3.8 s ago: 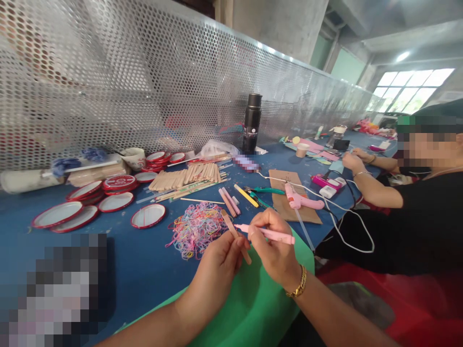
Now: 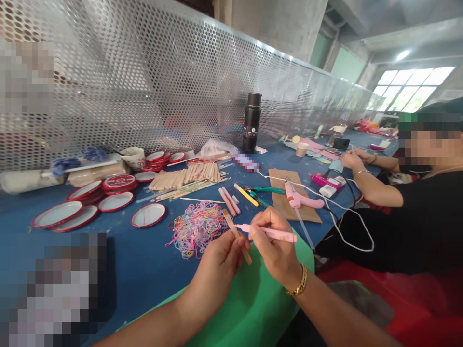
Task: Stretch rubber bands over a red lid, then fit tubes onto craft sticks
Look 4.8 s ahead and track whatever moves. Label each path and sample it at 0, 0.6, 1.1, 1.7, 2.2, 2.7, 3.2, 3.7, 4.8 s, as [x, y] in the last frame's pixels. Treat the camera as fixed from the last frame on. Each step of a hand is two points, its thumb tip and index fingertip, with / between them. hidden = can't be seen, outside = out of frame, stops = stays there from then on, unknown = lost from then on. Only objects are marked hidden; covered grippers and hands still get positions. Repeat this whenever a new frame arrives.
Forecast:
right hand: [252, 224]/[256, 235] [250, 226]/[249, 221] [252, 226]/[256, 236] [251, 227]/[256, 237] [250, 226]/[256, 237] [253, 223]/[259, 234] [252, 224]/[258, 236] stops

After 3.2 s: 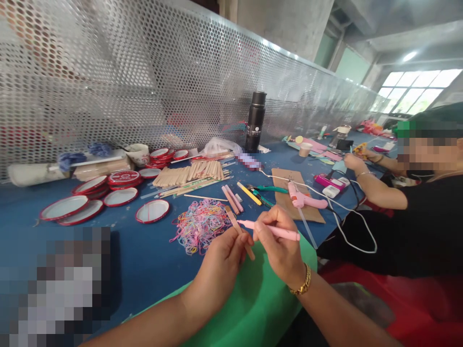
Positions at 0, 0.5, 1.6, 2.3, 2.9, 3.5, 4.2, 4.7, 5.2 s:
right hand: [257, 221]/[262, 233] [254, 224]/[259, 235] [255, 222]/[259, 235] [256, 221]/[262, 234] [254, 223]/[259, 236] [255, 222]/[256, 229] [256, 222]/[255, 226] [256, 225]/[252, 224] [256, 225]/[253, 223]

